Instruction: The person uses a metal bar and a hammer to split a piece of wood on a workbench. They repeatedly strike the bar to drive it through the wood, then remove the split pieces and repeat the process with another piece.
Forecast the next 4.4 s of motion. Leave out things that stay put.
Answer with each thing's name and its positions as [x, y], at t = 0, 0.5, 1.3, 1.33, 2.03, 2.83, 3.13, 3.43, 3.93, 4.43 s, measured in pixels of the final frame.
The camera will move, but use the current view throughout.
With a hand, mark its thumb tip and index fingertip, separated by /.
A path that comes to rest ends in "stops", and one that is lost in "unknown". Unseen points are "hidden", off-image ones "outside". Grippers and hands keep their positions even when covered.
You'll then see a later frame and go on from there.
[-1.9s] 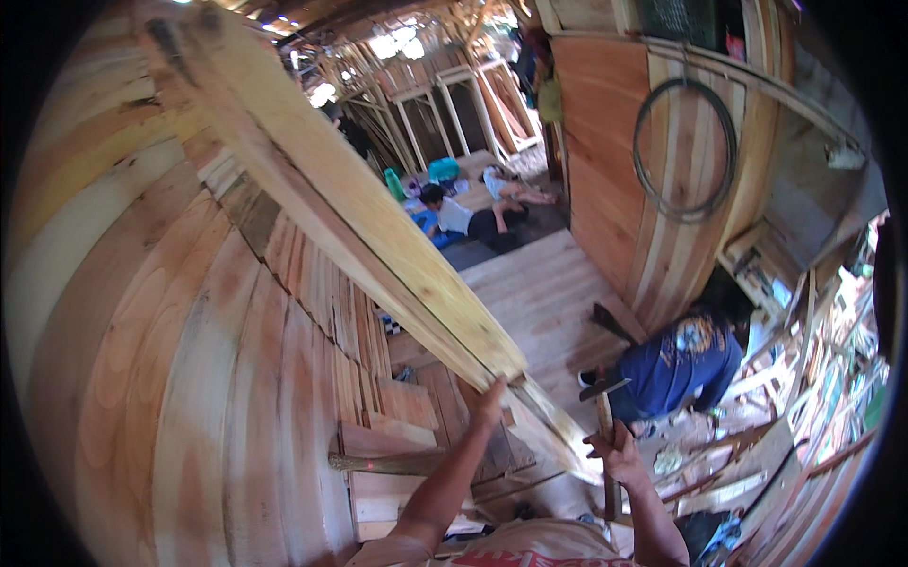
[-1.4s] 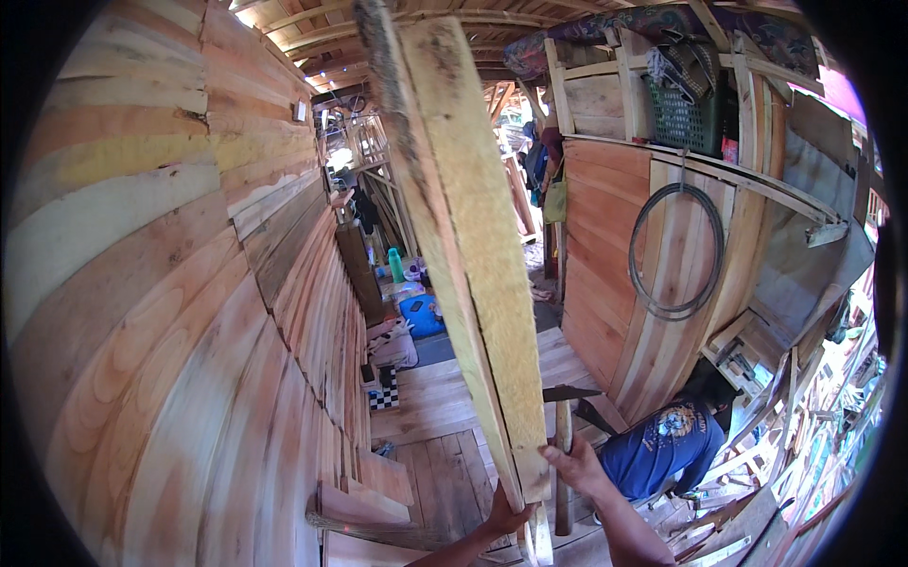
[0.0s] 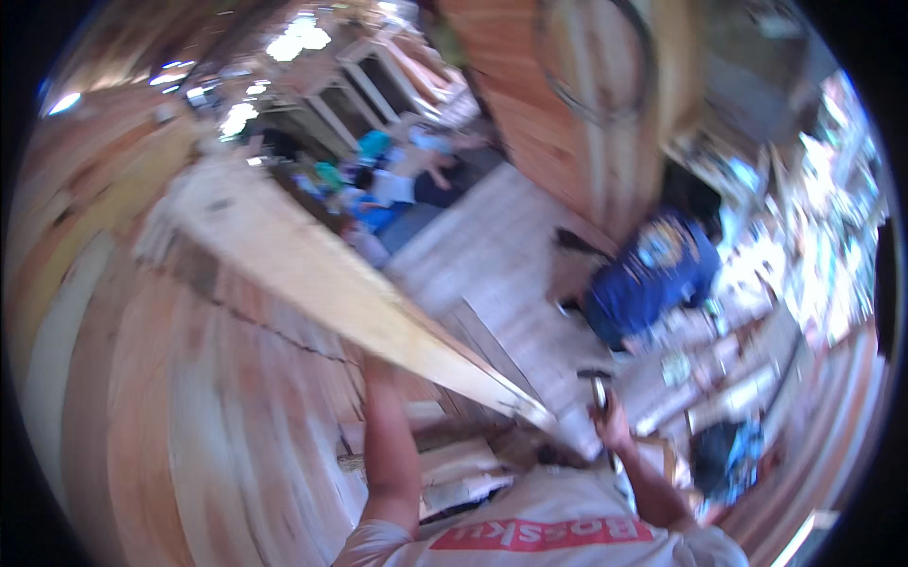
long nailed wooden beam: [372, 315] [448, 379] [486, 408] [484, 410] [470, 414] [381, 361] [371, 351] [382, 323] [388, 312] [401, 311]
hammer with wooden handle: [602, 400] [673, 439] [746, 394] [745, 395] [734, 401] hidden hidden hidden hidden hidden
ribbed metal crowbar: [783, 376] [783, 376] [783, 376] [783, 376] [782, 373] [788, 335] [708, 296] [601, 264] [540, 235] [533, 228]
metal nail: hidden hidden hidden hidden hidden [178, 273] [212, 265] [254, 204] [275, 175] [292, 156]
left hand: [355, 308]/[366, 291] [352, 299]/[381, 287] [349, 277]/[363, 275] [349, 278]/[363, 275] [336, 294]/[351, 292] [347, 319]/[381, 309] [306, 316]/[334, 296] [313, 290]/[327, 271] [323, 270]/[331, 252] [338, 266]/[350, 242]
right hand: [591, 407]/[598, 401] [670, 448]/[681, 438] [744, 390]/[752, 398] [744, 390]/[751, 398] [748, 435]/[752, 437] [760, 439]/[757, 438] [742, 405]/[742, 395] [743, 360]/[749, 356] [782, 322]/[793, 305] [747, 336]/[755, 324]

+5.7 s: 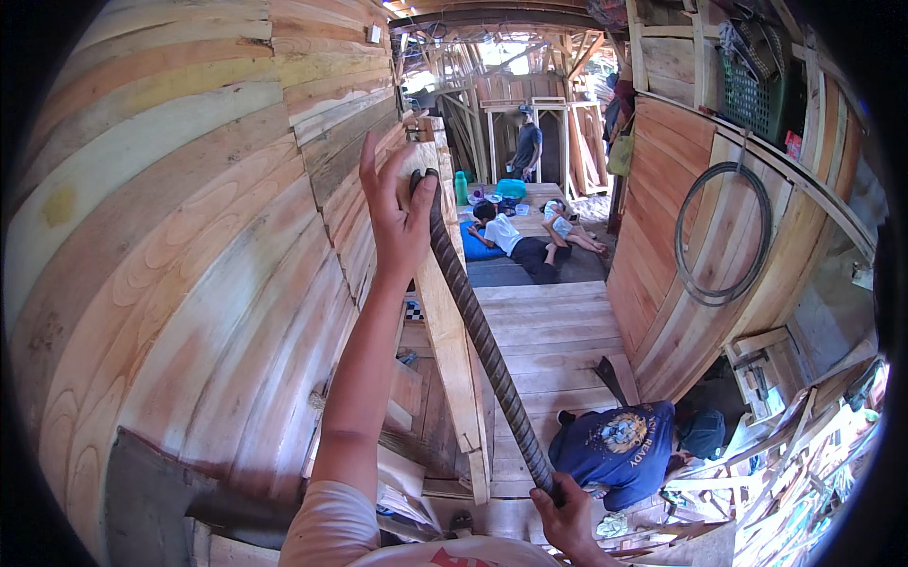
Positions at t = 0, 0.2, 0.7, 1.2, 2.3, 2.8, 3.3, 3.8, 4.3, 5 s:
long nailed wooden beam: [448, 333] [448, 333] [449, 338] [446, 354] [446, 350] [422, 356] [377, 351] [400, 396] [407, 390] [397, 376]
ribbed metal crowbar: [485, 343] [482, 343] [471, 343] [457, 345] [465, 370] [453, 397] [419, 461] [563, 466] [628, 533] [526, 547]
metal nail: hidden hidden hidden hidden [417, 256] [384, 287] [255, 262] [256, 231] [258, 199] [266, 177]
left hand: [433, 176]/[410, 148] [431, 181]/[422, 166] [428, 185]/[424, 177] [425, 197]/[422, 185] [421, 262]/[421, 243] [368, 285]/[390, 271] [264, 259]/[271, 254] [240, 217]/[248, 209] [262, 200]/[273, 198] [281, 185]/[275, 180]
right hand: [533, 493]/[543, 487] [529, 490]/[539, 481] [509, 482]/[520, 470] [495, 468]/[502, 461] [501, 479]/[514, 471] [518, 501]/[530, 495] [513, 537]/[524, 526] outside outside outside

